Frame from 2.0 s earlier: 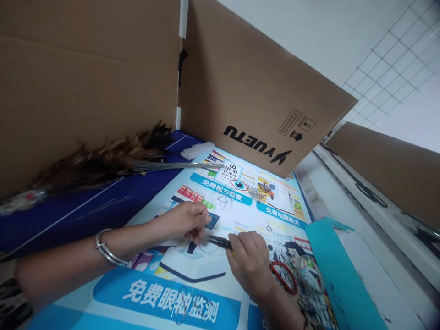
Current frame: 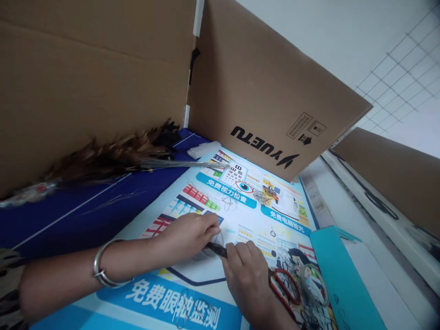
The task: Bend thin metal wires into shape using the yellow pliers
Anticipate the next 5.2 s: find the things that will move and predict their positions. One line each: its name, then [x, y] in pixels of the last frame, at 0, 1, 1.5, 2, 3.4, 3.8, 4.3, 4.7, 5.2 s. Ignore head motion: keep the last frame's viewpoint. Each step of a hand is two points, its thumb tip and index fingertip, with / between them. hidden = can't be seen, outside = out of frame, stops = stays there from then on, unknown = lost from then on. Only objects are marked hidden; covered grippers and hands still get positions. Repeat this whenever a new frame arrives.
yellow-handled pliers: [222, 251] [223, 258] [224, 251] [224, 251] [223, 253] [219, 256] [221, 256] [220, 254] [238, 250]
thin metal wire loop: [216, 237] [215, 247] [209, 235] [204, 233] hidden hidden hidden hidden hidden
thin metal wire loop: hidden hidden hidden hidden [187, 306] [189, 308] [196, 296] [194, 301] [215, 267]
left hand: [218, 228]/[212, 236] [206, 238]/[210, 244] [212, 223]/[202, 235] [207, 220]/[201, 230] [182, 307]/[197, 298] [186, 302]/[192, 304] [192, 299]/[196, 301] [187, 302]/[186, 311] [210, 269]/[206, 279]
right hand: [224, 254]/[226, 248] [220, 263]/[222, 262] [220, 258]/[222, 252] [220, 257]/[221, 251] [218, 260]/[220, 252] [215, 262]/[217, 254] [216, 261]/[218, 251] [215, 262]/[218, 251] [229, 257]/[227, 253]

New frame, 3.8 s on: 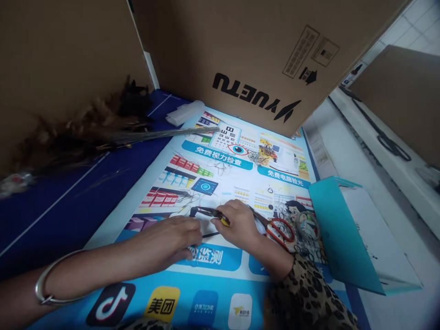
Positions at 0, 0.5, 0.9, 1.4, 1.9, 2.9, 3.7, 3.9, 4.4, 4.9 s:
yellow-handled pliers: [217, 214] [219, 214] [218, 213] [230, 209] [235, 206] [226, 213] [227, 208] stops
thin metal wire loop: [195, 253] [198, 245] [198, 249] [207, 225] [223, 210] [216, 208] [203, 200] [204, 199] [206, 199] [209, 199]
left hand: [191, 250]/[197, 250] [196, 247]/[199, 249] [192, 250]/[192, 256] [202, 228]/[201, 235] [224, 208]/[219, 215] [216, 201]/[213, 210] [210, 185]/[204, 197] stops
right hand: [213, 219]/[215, 214] [215, 219]/[216, 211] [214, 220]/[216, 211] [221, 216]/[221, 212] [226, 212]/[228, 212] [218, 219]/[223, 222] [232, 209]/[231, 203] stops

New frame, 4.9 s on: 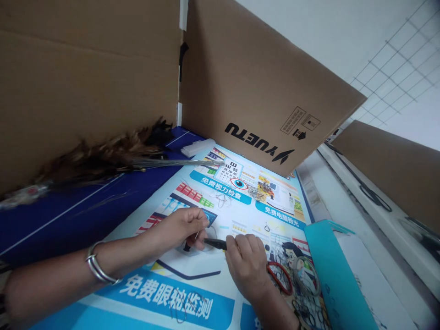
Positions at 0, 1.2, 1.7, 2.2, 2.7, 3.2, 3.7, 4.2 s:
yellow-handled pliers: [223, 245] [223, 250] [223, 257] [223, 252] [223, 249] [220, 245] stops
left hand: [214, 220]/[205, 230] [210, 226]/[205, 236] [210, 233]/[205, 244] [211, 229]/[206, 239] [212, 218]/[205, 226] [214, 218]/[205, 229] [216, 222]/[206, 233] [215, 222]/[206, 233]
right hand: [230, 245]/[227, 238] [223, 255]/[225, 256] [222, 267]/[231, 276] [223, 258]/[226, 261] [220, 253]/[222, 253] [228, 248]/[224, 238] stops

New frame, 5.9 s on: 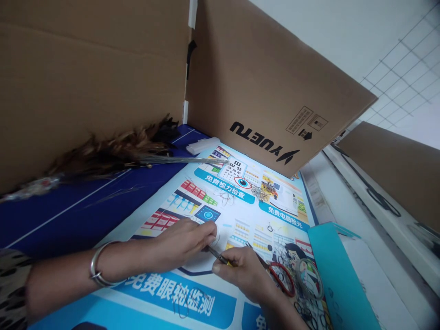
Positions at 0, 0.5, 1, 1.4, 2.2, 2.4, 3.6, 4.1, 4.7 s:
yellow-handled pliers: [220, 258] [216, 255] [221, 250] [222, 248] [220, 248] [220, 249] [227, 244] [224, 248] [229, 240]
thin metal wire loop: [212, 241] [199, 226] [192, 227] [187, 228] hidden hidden hidden hidden hidden
thin metal wire loop: hidden hidden hidden hidden [186, 297] [185, 297] [207, 239] [203, 243] [212, 232]
left hand: [213, 236]/[206, 245] [201, 218]/[198, 224] [194, 218]/[193, 225] [192, 223]/[194, 225] [175, 291]/[180, 296] [175, 291]/[182, 295] [212, 227]/[199, 237] [215, 236]/[201, 244] [213, 226]/[214, 237]
right hand: [215, 268]/[227, 277] [212, 264]/[218, 265] [215, 256]/[218, 256] [213, 256]/[217, 252] [212, 256]/[216, 249] [211, 256]/[216, 251] [225, 248]/[226, 241] [224, 250]/[225, 241] [227, 245]/[232, 235]

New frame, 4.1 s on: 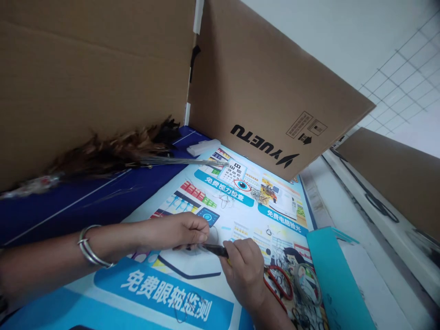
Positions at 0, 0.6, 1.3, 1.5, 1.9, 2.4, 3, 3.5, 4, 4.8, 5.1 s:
yellow-handled pliers: [222, 251] [228, 243] [224, 249] [224, 249] [223, 250] [223, 251] [222, 252] [221, 255] [221, 253] [218, 254] [220, 251]
thin metal wire loop: [202, 246] [211, 235] [209, 238] [209, 236] [210, 237] [210, 237] [210, 239] [207, 247] [209, 242] [207, 236] [204, 237]
left hand: [214, 238]/[199, 246] [212, 229]/[213, 240] [212, 227]/[206, 240] [212, 224]/[205, 240] [212, 227]/[204, 241] [212, 228]/[204, 242] [212, 234]/[201, 246] [208, 240]/[202, 253] [210, 238]/[201, 252] [213, 229]/[202, 240] [212, 225]/[203, 236]
right hand: [223, 253]/[224, 244] [225, 248]/[231, 238] [227, 251]/[228, 241] [229, 251]/[228, 241] [230, 252]/[228, 241] [231, 253]/[227, 242] [228, 254]/[226, 249] [223, 258]/[226, 261] [220, 255]/[221, 256] [217, 256]/[219, 254] [223, 253]/[223, 245]

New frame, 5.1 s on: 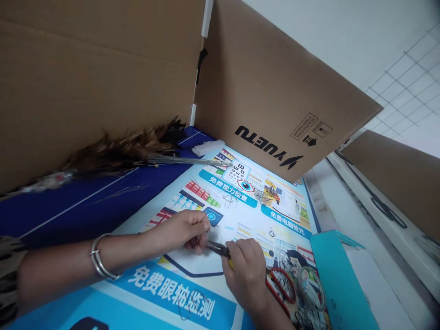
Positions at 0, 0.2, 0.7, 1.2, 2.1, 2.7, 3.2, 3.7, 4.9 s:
yellow-handled pliers: [223, 250] [218, 253] [217, 253] [216, 254] [216, 260] [219, 264] [222, 251] [226, 247] [226, 248]
thin metal wire loop: [208, 236] [208, 238] [208, 238] [212, 237] [214, 240] [211, 251] [198, 223] [197, 227] hidden
left hand: [216, 224]/[207, 235] [217, 227]/[207, 239] [218, 227]/[207, 241] [217, 228]/[206, 241] [212, 234]/[204, 246] [196, 254]/[204, 255] [206, 209]/[201, 219] [203, 219]/[208, 220] [196, 288]/[202, 289]
right hand: [226, 252]/[226, 245] [227, 256]/[223, 244] [229, 256]/[223, 245] [227, 257]/[223, 246] [215, 263]/[218, 265] [213, 269]/[223, 279] [217, 256]/[221, 262] [219, 252]/[223, 258] [220, 254]/[222, 257]

